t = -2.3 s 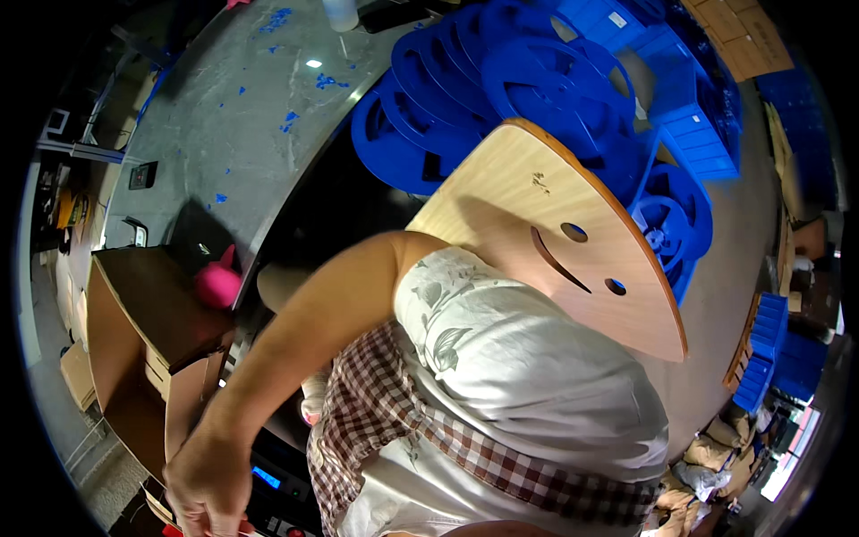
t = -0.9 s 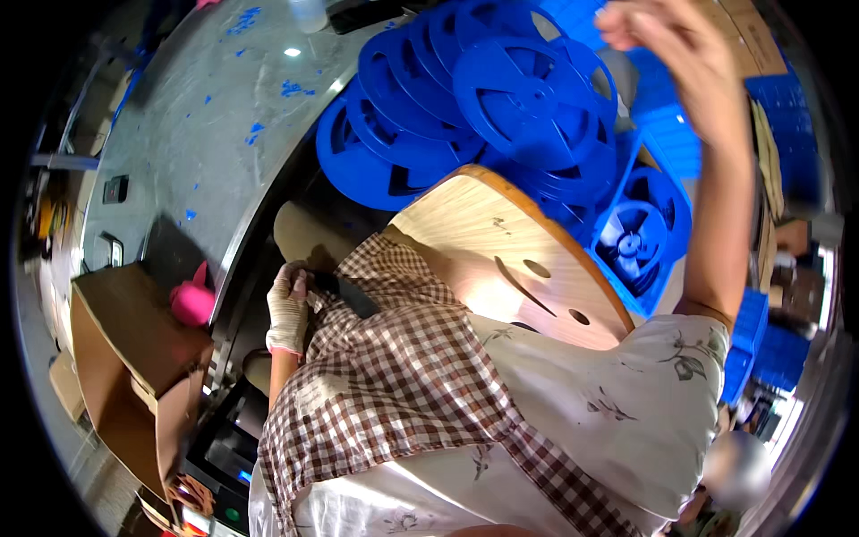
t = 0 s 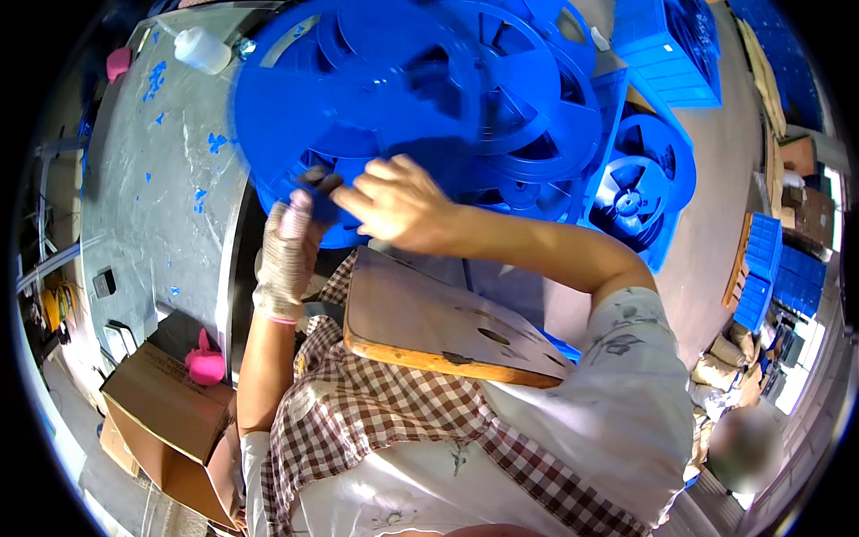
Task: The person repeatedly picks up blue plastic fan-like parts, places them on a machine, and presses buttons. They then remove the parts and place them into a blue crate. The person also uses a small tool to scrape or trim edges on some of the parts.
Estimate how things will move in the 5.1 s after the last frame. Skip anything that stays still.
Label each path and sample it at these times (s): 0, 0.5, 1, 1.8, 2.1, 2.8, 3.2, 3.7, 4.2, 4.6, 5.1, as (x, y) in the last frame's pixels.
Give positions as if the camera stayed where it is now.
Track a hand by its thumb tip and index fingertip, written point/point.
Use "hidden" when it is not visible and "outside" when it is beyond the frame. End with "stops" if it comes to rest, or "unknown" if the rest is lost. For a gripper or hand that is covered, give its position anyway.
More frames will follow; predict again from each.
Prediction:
blue plastic reel disc: (357, 97) (184, 231) (181, 242) (195, 230) (220, 287) (212, 303) (359, 116) (452, 117) (478, 108) (428, 96) (428, 96)
blue plastic reel disc: (494, 83) (473, 81) (410, 66) (201, 244) (239, 288) (226, 305) (365, 110) (454, 115) (479, 106) (427, 93) (427, 93)
stack of blue reel discs: hidden hidden hidden hidden hidden hidden (152, 227) (152, 227) (152, 227) (152, 227) (159, 205)
left hand: (298, 188)/(321, 173) (159, 343)/(168, 330) (160, 328)/(182, 315) (161, 325)/(169, 288) (184, 349)/(199, 340) (182, 379)/(203, 372) (233, 172)/(259, 171) (355, 167)/(356, 160) (250, 272)/(253, 259) (143, 310)/(125, 314) (218, 322)/(211, 317)
right hand: (366, 232)/(343, 201) (495, 161)/(498, 131) (439, 158)/(440, 126) (278, 267)/(262, 225) (475, 155)/(483, 129) (487, 175)/(487, 148) (500, 49)/(480, 57) (514, 96)/(521, 82) (537, 84)/(549, 63) (142, 266)/(102, 241) (208, 264)/(204, 240)

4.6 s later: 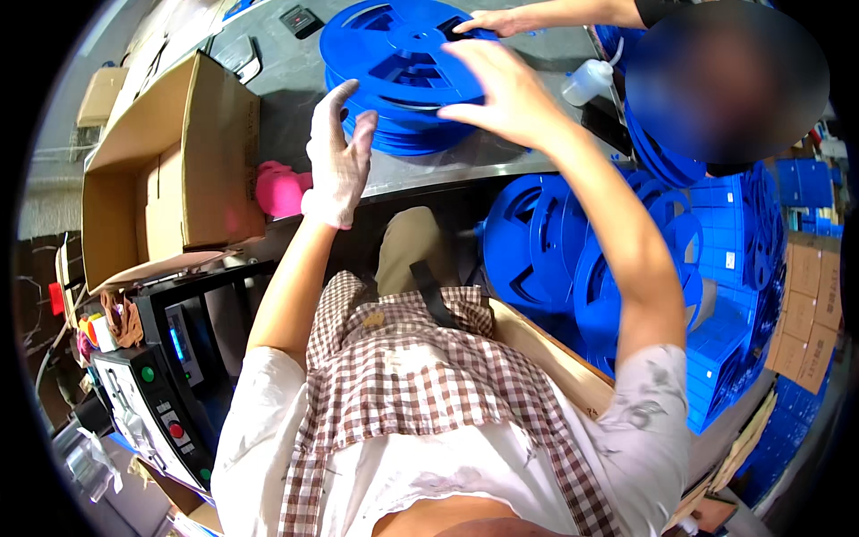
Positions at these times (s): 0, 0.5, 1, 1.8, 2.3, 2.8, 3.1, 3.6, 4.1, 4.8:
stack of blue reel discs: (407, 74) (427, 73) (436, 66) (327, 286) (294, 324) (293, 351) (295, 334) (285, 357) (292, 342) (282, 356)
left hand: (373, 115)/(353, 89) (356, 195)/(352, 182) (320, 211)/(321, 200) (196, 395)/(209, 343) (221, 341)/(195, 309) (227, 357)/(217, 329) (226, 360)/(216, 331) (222, 371)/(215, 352) (225, 378)/(226, 361) (216, 404)/(200, 371)
right hand: (448, 112)/(452, 46) (402, 155)/(419, 139) (400, 158)/(410, 145) (431, 309)/(426, 309) (342, 305)/(349, 297) (316, 337)/(306, 333) (278, 242)/(277, 162) (209, 325)/(232, 244) (256, 294)/(217, 270) (225, 316)/(172, 283)

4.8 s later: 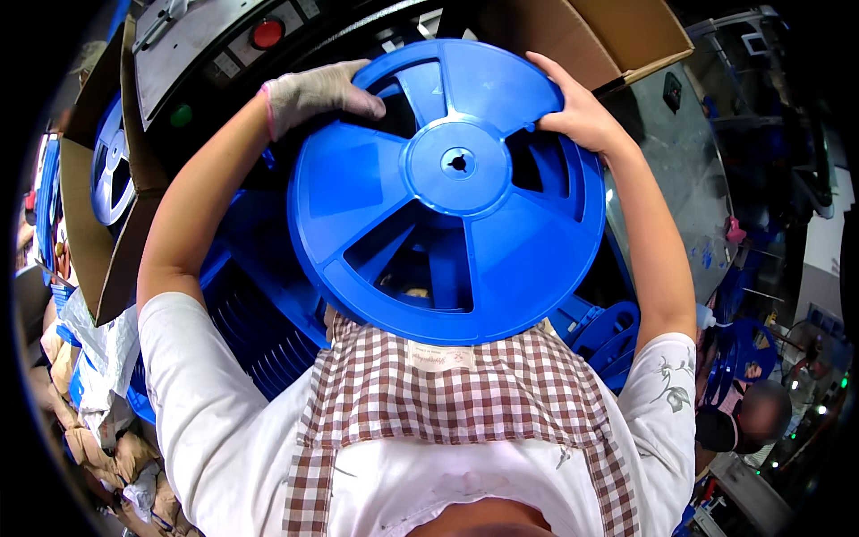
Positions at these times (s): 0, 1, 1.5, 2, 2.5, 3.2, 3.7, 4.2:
stack of blue reel discs: (451, 181) (458, 161) (426, 166) (423, 180) (418, 178) (424, 172) (424, 164) (432, 170)
small white-handled trimming knife: hidden hidden (556, 160) (491, 136) (482, 143) (485, 173) (496, 158) (573, 158)
left hand: (386, 115)/(391, 83) (369, 120)/(365, 121) (358, 183)/(356, 173) (321, 227)/(346, 212) (378, 257)/(372, 237) (391, 259)/(380, 268) (391, 256)/(390, 243) (365, 231)/(369, 220)
right hand: (533, 123)/(529, 52) outside (572, 146)/(538, 146) (497, 139)/(485, 143) (489, 136)/(472, 142) (486, 152)/(465, 171) (508, 136)/(468, 153) (565, 155)/(552, 166)

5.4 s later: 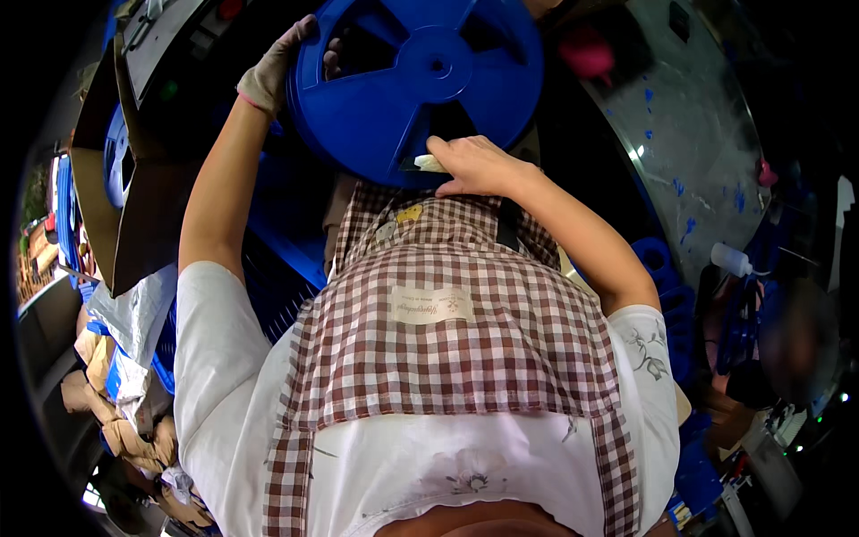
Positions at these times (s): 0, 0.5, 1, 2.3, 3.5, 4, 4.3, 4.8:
stack of blue reel discs: (421, 74) (429, 71) (451, 66) (455, 113) (460, 69) (447, 80) (423, 93) (457, 109)
small white-handled trimming knife: (428, 162) (424, 159) (424, 142) (420, 173) (669, 176) (648, 149) (616, 109) (584, 68)
left hand: (313, 24)/(339, 32) (298, 15)/(329, 20) (308, 113)/(360, 96) (373, 131)/(417, 101) (351, 112)/(372, 93) (335, 81)/(332, 76) (328, 115)/(331, 119) (377, 165)/(370, 158)
right hand: (442, 194)/(448, 160) (434, 184)/(429, 145) (408, 157)/(423, 148) (382, 184)/(387, 171) (676, 153)/(663, 133) (646, 121)/(626, 100) (592, 94)/(589, 90) (592, 67)/(608, 84)

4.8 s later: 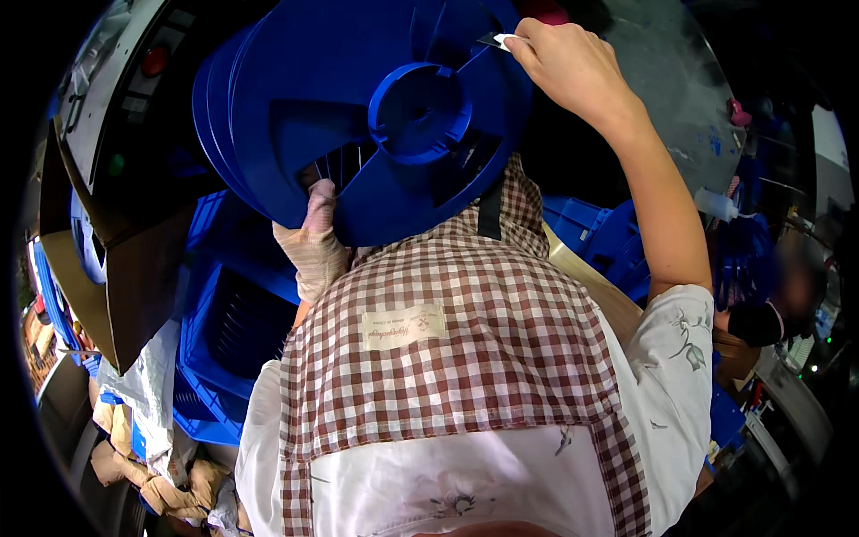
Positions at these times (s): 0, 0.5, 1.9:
small white-handled trimming knife: (505, 42) (506, 61) (507, 81)
left hand: (324, 186)/(317, 181) (338, 185)/(327, 177) (352, 183)/(336, 174)
right hand: (512, 39)/(534, 51) (513, 60)/(537, 70) (521, 72)/(547, 80)

